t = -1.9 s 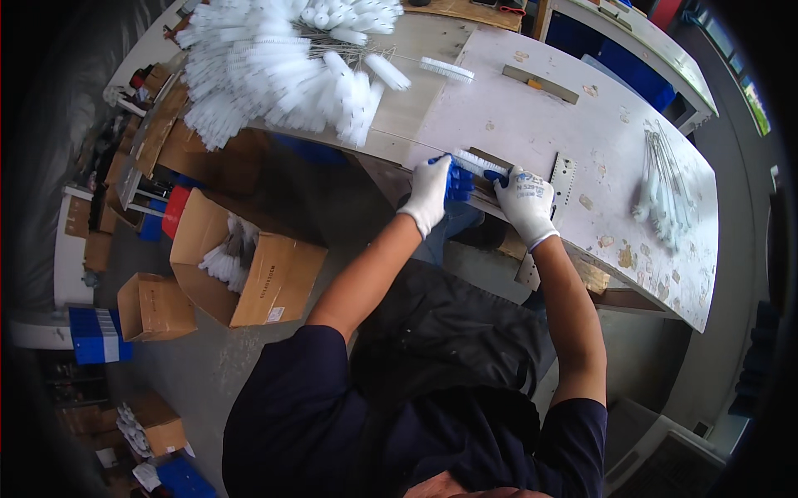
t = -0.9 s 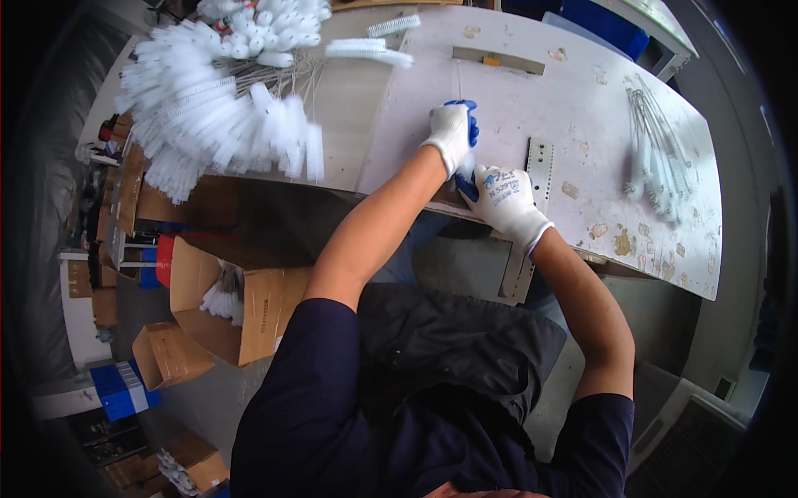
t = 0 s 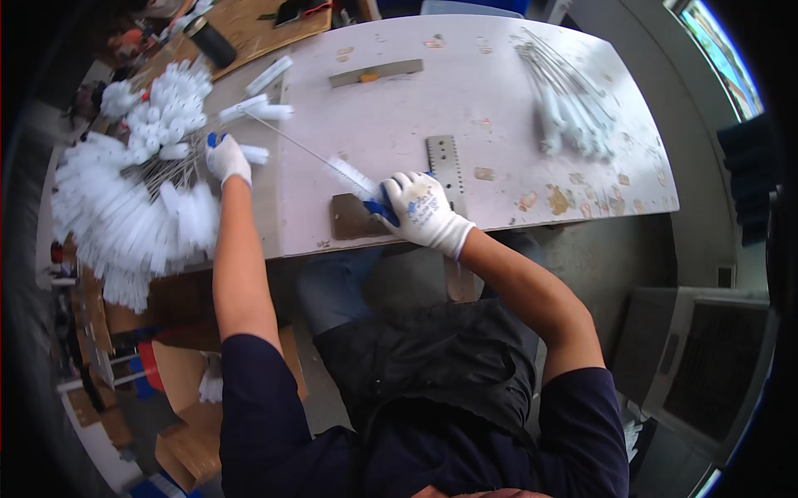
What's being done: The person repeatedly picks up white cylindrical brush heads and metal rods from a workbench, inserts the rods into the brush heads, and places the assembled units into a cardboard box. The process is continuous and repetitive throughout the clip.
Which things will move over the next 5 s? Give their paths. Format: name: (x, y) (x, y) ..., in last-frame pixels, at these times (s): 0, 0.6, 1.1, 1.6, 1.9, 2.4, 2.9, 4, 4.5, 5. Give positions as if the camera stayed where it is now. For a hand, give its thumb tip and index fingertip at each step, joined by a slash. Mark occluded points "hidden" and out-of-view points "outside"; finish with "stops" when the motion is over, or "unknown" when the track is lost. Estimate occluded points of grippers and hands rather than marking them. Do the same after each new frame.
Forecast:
white bristle brush with wire handle: (354, 181) (541, 99) hidden hidden hidden hidden hidden hidden hidden hidden
white bristle brush with wire handle: (251, 154) (294, 180) (322, 176) (368, 148) (378, 157) (376, 157) (374, 151) (393, 220) (438, 220) (402, 221)
left hand: (228, 137)/(221, 134) (263, 161)/(234, 159) (294, 142)/(292, 129) (355, 117)/(365, 107) (370, 130)/(378, 120) (369, 129)/(377, 118) (370, 130)/(381, 119) (395, 232)/(398, 225) (434, 222)/(444, 222) (388, 242)/(397, 246)
right hand: (379, 212)/(391, 193) (544, 132)/(558, 127) (467, 164)/(477, 157) (378, 179)/(396, 181) (381, 184)/(400, 184) (382, 185)/(402, 185) (408, 212)/(378, 184) (398, 197)/(419, 194) (411, 189)/(430, 181) (419, 229)/(426, 197)

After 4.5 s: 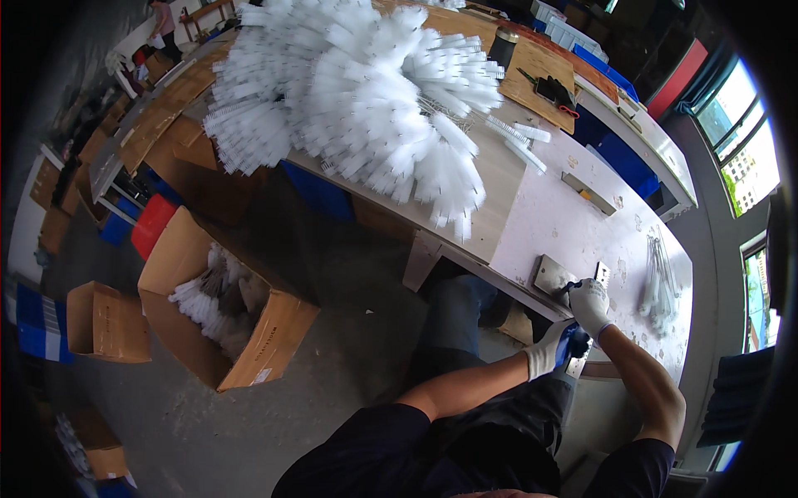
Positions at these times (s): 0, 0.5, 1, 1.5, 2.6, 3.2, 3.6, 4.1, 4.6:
white bristle brush with wire handle: (576, 317) (563, 304) (544, 301) (535, 291) (534, 280) (536, 280) (537, 282) (540, 282) (537, 274)
left hand: (580, 317)/(585, 321) (555, 311)/(556, 317) (534, 299)/(537, 264) (539, 325)/(536, 320) (486, 228)/(476, 208) (463, 218)/(448, 204) (501, 284)/(506, 263) (500, 281)/(506, 277) (506, 240)/(506, 236)
right hand: (573, 287)/(578, 290) (566, 316)/(575, 299) (548, 313)/(566, 294) (556, 303)/(567, 288) (553, 294)/(565, 284) stops

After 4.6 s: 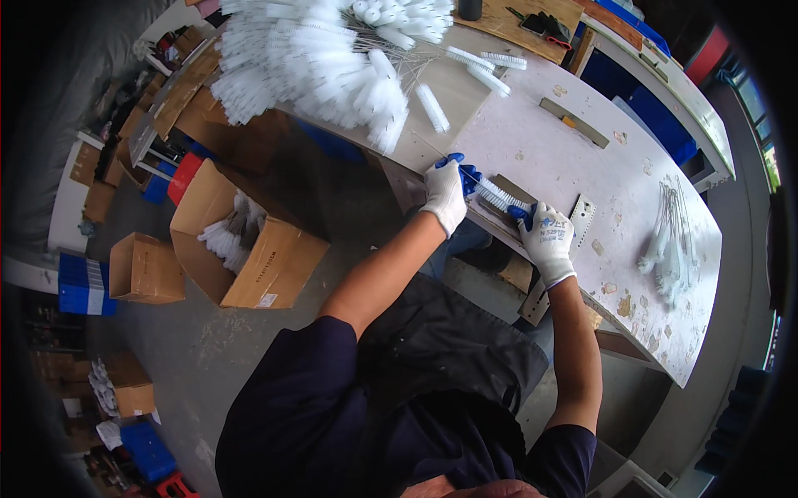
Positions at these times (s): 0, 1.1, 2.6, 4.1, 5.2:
white bristle brush with wire handle: (499, 197) (520, 181) (527, 178) (659, 250) hidden
white bristle brush with wire handle: (431, 107) (431, 107) (430, 155) (489, 171) (541, 183)
left hand: (458, 159)/(462, 156) (535, 130)/(533, 142) (438, 124)/(444, 122) (501, 144)/(486, 130) (551, 153)/(557, 150)
right hand: (520, 222)/(536, 214) (515, 207)/(528, 212) (521, 209)/(536, 205) (646, 258)/(657, 245) (540, 190)/(538, 186)

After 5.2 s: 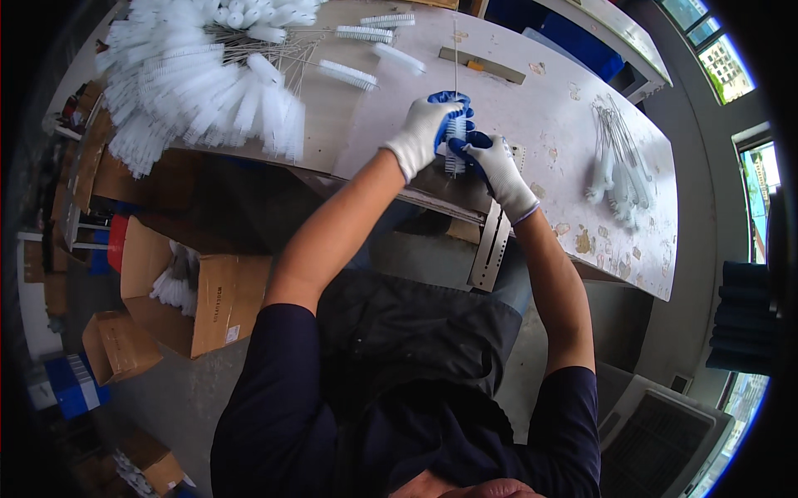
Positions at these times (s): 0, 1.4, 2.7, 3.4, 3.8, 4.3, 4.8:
white bristle brush with wire handle: (455, 142) (459, 137) hidden (456, 212) (440, 195) (429, 193) (416, 194)
left hand: (460, 105)/(466, 100) (466, 121)/(465, 118) (416, 140)/(411, 130) (451, 211)/(459, 227) (417, 203)/(421, 223) (404, 196)/(406, 208) (373, 173)/(379, 162)
right hand: (458, 147)/(456, 143) (456, 178)/(450, 160) (465, 177)/(472, 172) (456, 176)/(468, 188) (460, 202)/(475, 185) (462, 194)/(468, 185) (455, 193)/(464, 183)

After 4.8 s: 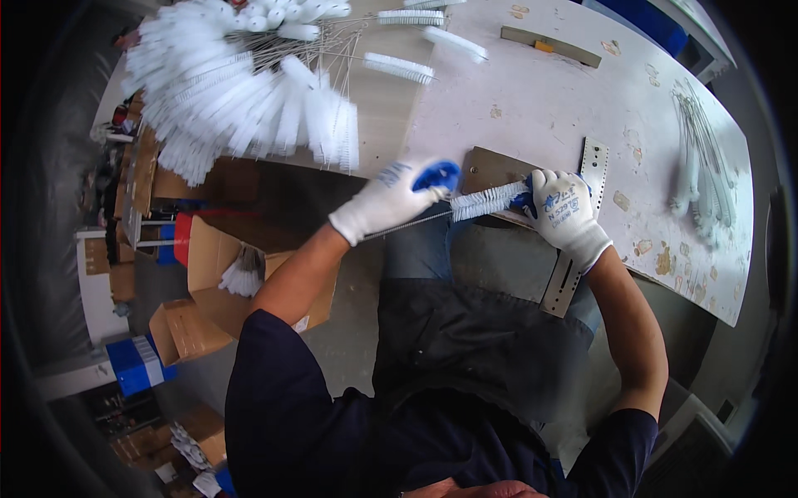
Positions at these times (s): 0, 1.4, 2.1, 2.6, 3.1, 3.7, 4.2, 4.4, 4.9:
white bristle brush with wire handle: (487, 200) (486, 174) (485, 167) (493, 154) (524, 151) (510, 146) stops
left hand: (437, 182)/(443, 167) (418, 156)/(420, 143) (423, 138)/(427, 122) (451, 90)/(453, 81) (535, 80)/(536, 85) (409, 102)/(400, 94) (386, 108)/(381, 100) stops
right hand: (531, 200)/(540, 188) (521, 186)/(535, 171) (525, 189)/(537, 172) (521, 192)/(535, 179) (515, 186)/(533, 179) (515, 182)/(534, 175) stops

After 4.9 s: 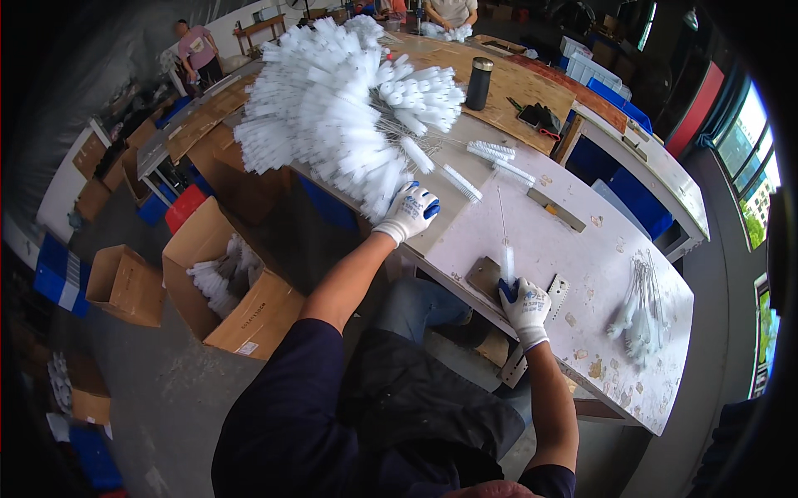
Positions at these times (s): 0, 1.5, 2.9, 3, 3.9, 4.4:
white bristle brush with wire handle: (507, 266) (508, 266) (635, 327) (630, 321) hidden hidden
white bristle brush with wire handle: (461, 182) (461, 182) (461, 182) (461, 182) (460, 188) (519, 276)
left hand: (437, 208)/(434, 203) (436, 208)/(433, 203) (430, 207)/(429, 200) (430, 207)/(429, 201) (448, 183)/(454, 176) (504, 257)/(524, 253)
right hand: (502, 289)/(516, 291) (501, 289)/(515, 291) (642, 321)/(654, 327) (631, 316)/(642, 319) (506, 301)/(524, 281) (510, 305)/(524, 291)

